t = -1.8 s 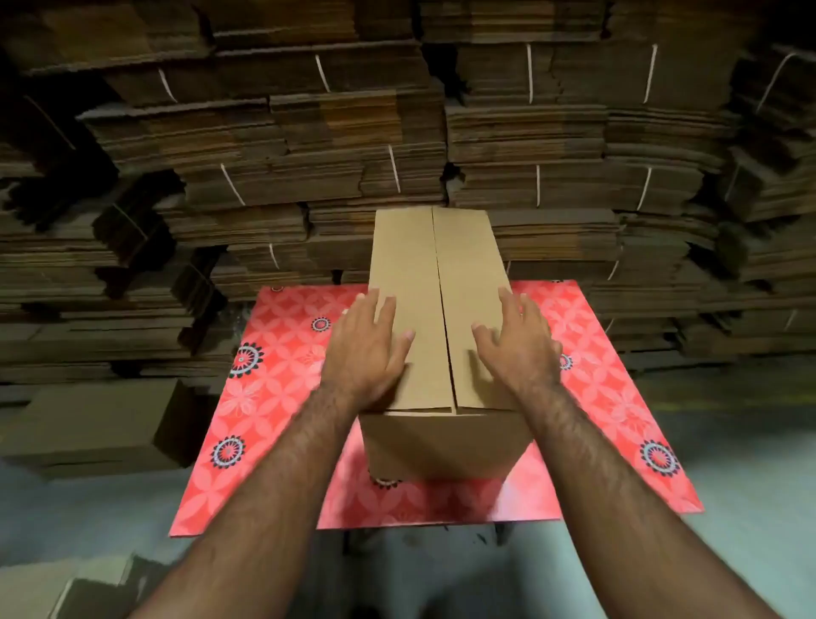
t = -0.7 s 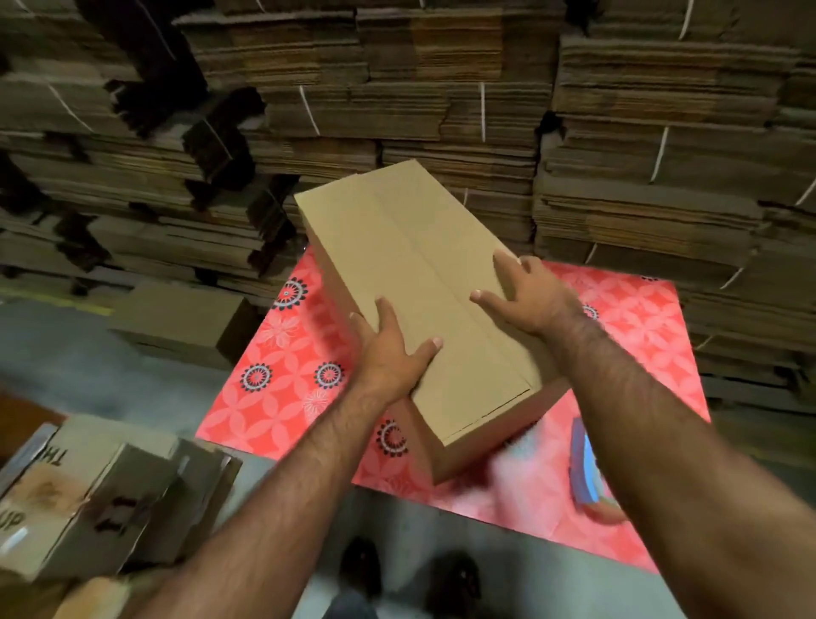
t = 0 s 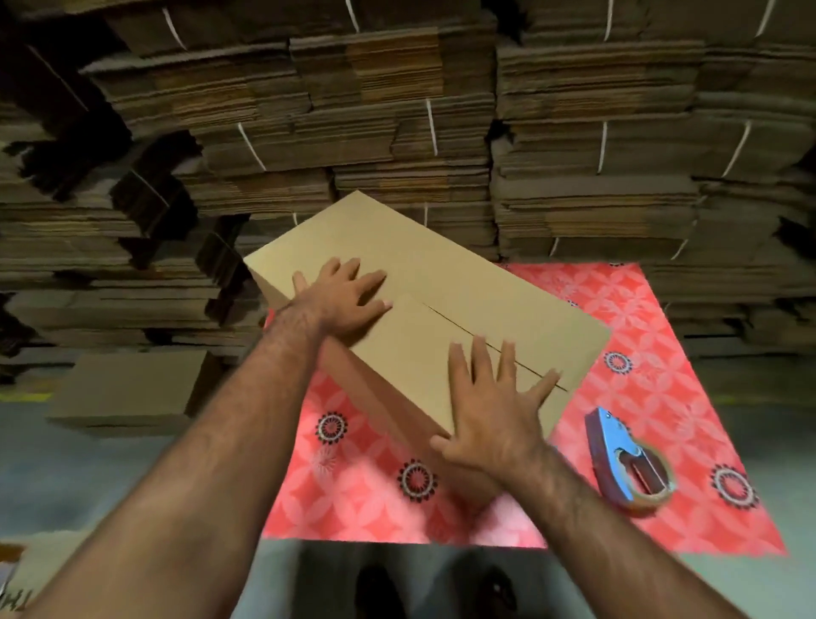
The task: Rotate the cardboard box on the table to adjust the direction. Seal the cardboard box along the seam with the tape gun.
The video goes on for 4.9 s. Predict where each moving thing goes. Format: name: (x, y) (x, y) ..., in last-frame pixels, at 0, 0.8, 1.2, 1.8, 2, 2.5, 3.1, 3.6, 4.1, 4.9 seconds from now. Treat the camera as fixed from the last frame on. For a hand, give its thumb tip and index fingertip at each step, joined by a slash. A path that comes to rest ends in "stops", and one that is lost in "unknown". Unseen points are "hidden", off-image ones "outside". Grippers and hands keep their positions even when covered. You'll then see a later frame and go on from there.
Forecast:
plain brown cardboard box: (427, 334) (427, 307) (443, 327) (432, 328) (435, 328) (442, 336) stops
blue tape gun: (627, 462) (627, 462) (627, 462) (627, 462) (627, 447) (630, 453) (702, 413) (601, 260) (410, 284) (361, 237)
left hand: (389, 300)/(382, 271) (320, 270)/(303, 253) (331, 323)/(302, 297) (439, 348)/(418, 319) (524, 374)/(509, 342) (527, 374)/(508, 340) (534, 374)/(515, 346) (494, 247)/(508, 274) (343, 225)/(371, 258) (312, 212)/(305, 223)
right hand: (424, 436)/(460, 337) (517, 305)/(560, 290) (547, 294)/(577, 274) (651, 406)/(663, 403) (598, 462)/(627, 440) (614, 462)/(639, 435) (700, 410)/(701, 399) (573, 279)/(594, 228) (407, 310)/(407, 255) (368, 262)/(373, 217)

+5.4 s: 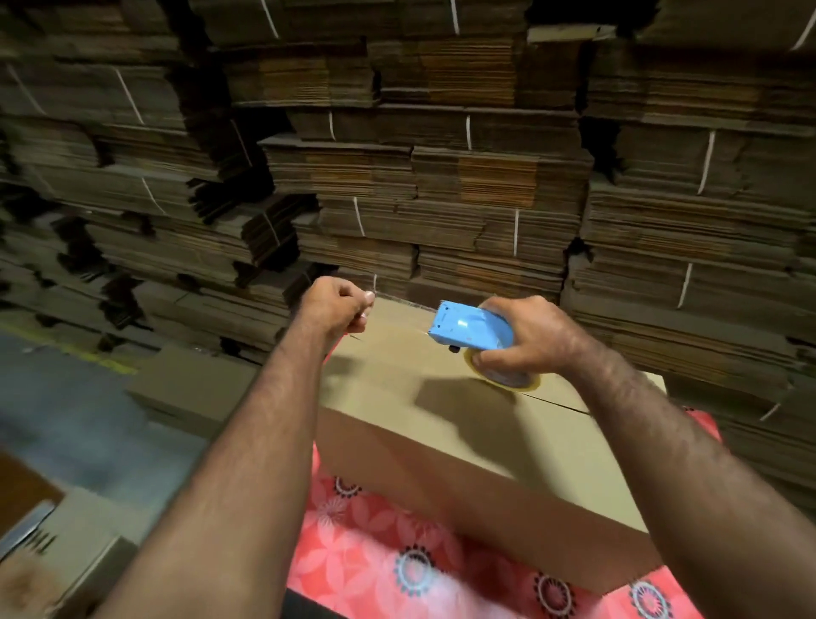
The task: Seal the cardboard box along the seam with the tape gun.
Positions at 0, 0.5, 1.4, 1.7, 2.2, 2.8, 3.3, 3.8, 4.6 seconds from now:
plain brown cardboard box: (485, 434) (485, 434) (485, 434) (485, 434) (485, 434) (485, 434) (485, 425) (491, 420) (521, 424)
blue tape gun: (482, 340) (418, 332) (384, 327) (384, 329) (385, 335) (390, 339) (397, 343) (404, 344) (471, 346)
left hand: (369, 297)/(367, 307) (330, 293)/(324, 307) (322, 317)/(315, 327) (326, 316)/(319, 325) (335, 350)/(335, 354) (329, 338)/(329, 337) (352, 350)/(363, 366) (385, 430)/(361, 331) (296, 411)/(282, 360)
right hand: (477, 354)/(478, 313) (401, 348)/(399, 300) (375, 341)/(379, 308) (373, 343)/(380, 311) (379, 347)/(379, 313) (379, 353)/(382, 318) (381, 356)/(383, 319) (395, 351)/(383, 324) (461, 358)/(453, 325)

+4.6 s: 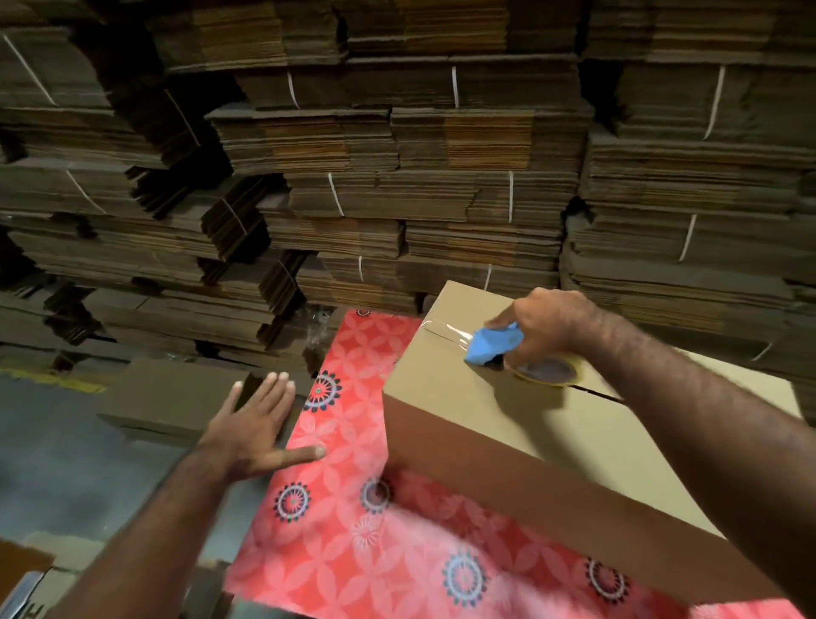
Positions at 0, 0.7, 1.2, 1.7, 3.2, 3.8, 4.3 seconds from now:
plain brown cardboard box: (580, 431) (569, 414) (501, 397) (499, 408) (505, 417) (507, 412) (497, 413)
blue tape gun: (515, 351) (504, 349) (453, 343) (446, 352) (567, 379) (658, 401) (657, 401)
left hand: (320, 447)/(287, 382) (439, 350)/(433, 315) (373, 362)/(370, 322) (390, 362)/(378, 321) (478, 393)/(457, 347) (536, 424)/(503, 358) (620, 515)/(578, 381)
right hand: (502, 363)/(482, 323) (489, 356)/(474, 315) (440, 356)/(421, 310) (418, 363)/(412, 322) (550, 384)/(527, 341) (635, 409)/(603, 361) (652, 402)/(609, 359)

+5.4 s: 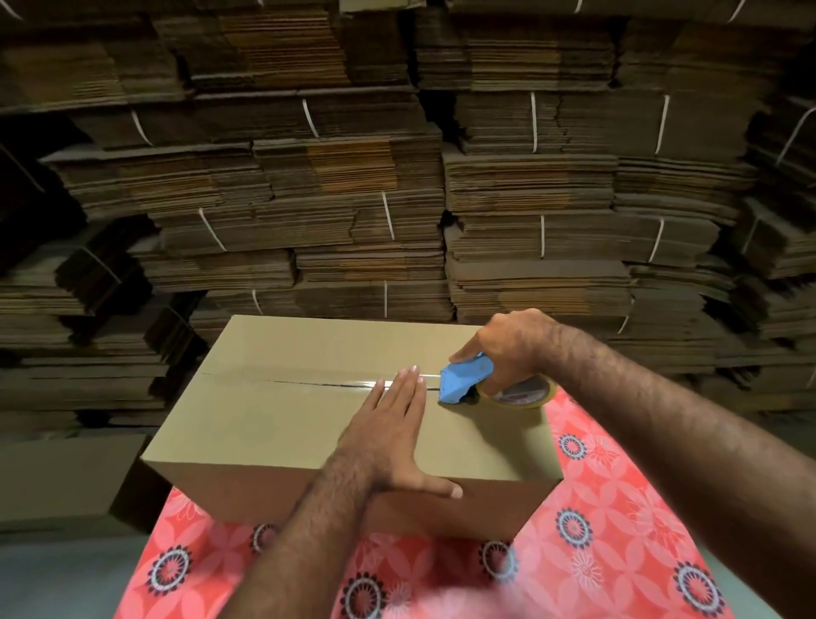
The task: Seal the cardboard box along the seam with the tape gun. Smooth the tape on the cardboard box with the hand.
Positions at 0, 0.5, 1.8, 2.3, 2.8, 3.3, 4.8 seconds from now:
plain brown cardboard box: (360, 421) (361, 422) (362, 421) (371, 416) (374, 420) (384, 421) (360, 424)
blue tape gun: (487, 382) (486, 382) (606, 401) (602, 403) (585, 432) (593, 474) hidden
left hand: (460, 491)/(423, 375) (459, 491)/(422, 375) (465, 483)/(437, 374) (561, 432)/(544, 379) (560, 432)/(542, 378) (559, 435)/(542, 381) (481, 421)/(472, 377)
right hand: (478, 385)/(447, 353) (475, 385)/(445, 354) (599, 405)/(562, 363) (590, 408)/(559, 365) (588, 444)/(578, 411) (580, 496)/(589, 451) (506, 407)/(514, 366)

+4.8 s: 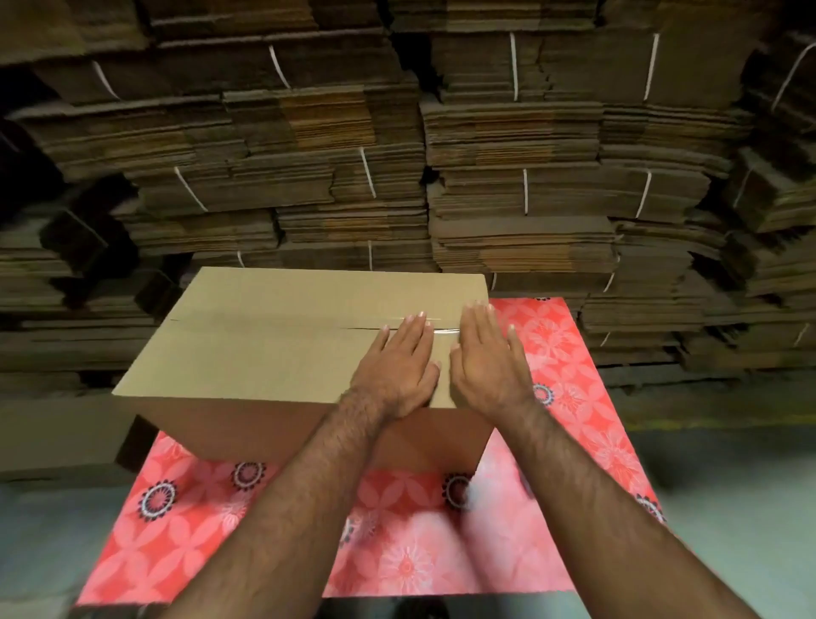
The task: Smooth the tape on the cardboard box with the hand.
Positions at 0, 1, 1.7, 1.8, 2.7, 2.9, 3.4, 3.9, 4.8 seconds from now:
plain brown cardboard box: (319, 364) (302, 362) (297, 358) (292, 358) (296, 354) (295, 354) (301, 357) (303, 359) (313, 359)
left hand: (434, 359)/(429, 320) (290, 356)/(294, 322) (271, 353)/(276, 316) (256, 351)/(262, 315) (153, 340)/(159, 308) (155, 340)/(162, 307) (155, 343)/(161, 309) (159, 343)/(167, 311) (168, 347)/(175, 315)
right hand: (459, 347)/(470, 309) (390, 351)/(418, 319) (302, 350)/(328, 316) (299, 352)/(325, 317) (185, 347)/(211, 313) (213, 346)/(234, 312) (195, 347)/(223, 313) (314, 351)/(333, 317) (364, 344)/(403, 319)

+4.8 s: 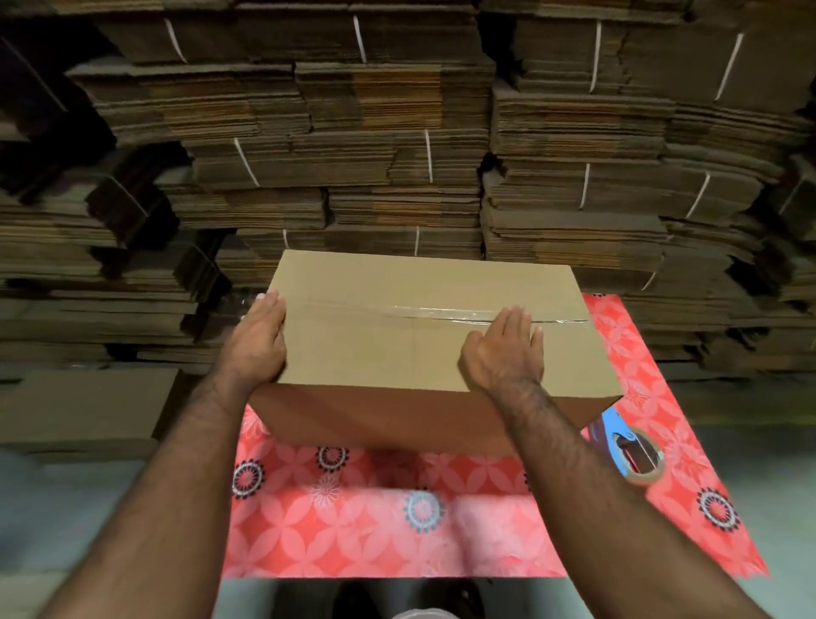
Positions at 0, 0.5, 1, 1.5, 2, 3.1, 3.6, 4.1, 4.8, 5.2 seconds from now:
plain brown cardboard box: (430, 347) (431, 345) (434, 347) (434, 354) (435, 358) (450, 353) (455, 336) (485, 379) (495, 364) (486, 361)
blue tape gun: (627, 447) (627, 447) (627, 447) (627, 447) (627, 447) (627, 447) (627, 447) (627, 447) (626, 437) (626, 422)
left hand: (277, 328)/(280, 295) (273, 326)/(281, 296) (269, 322)/(265, 298) (376, 352)/(352, 345) (448, 359)/(368, 351) (408, 402)/(383, 360) (417, 364)/(393, 330) (440, 412)/(405, 368) (480, 415)/(457, 376) (477, 401)/(451, 373)
right hand: (479, 335)/(511, 311) (298, 343)/(318, 306) (305, 342)/(319, 306) (445, 295)/(461, 253) (460, 300)/(475, 268) (498, 409)/(524, 366) (494, 370)/(523, 335) (536, 409)/(551, 368) (602, 455)/(619, 422) (621, 438)/(640, 406)

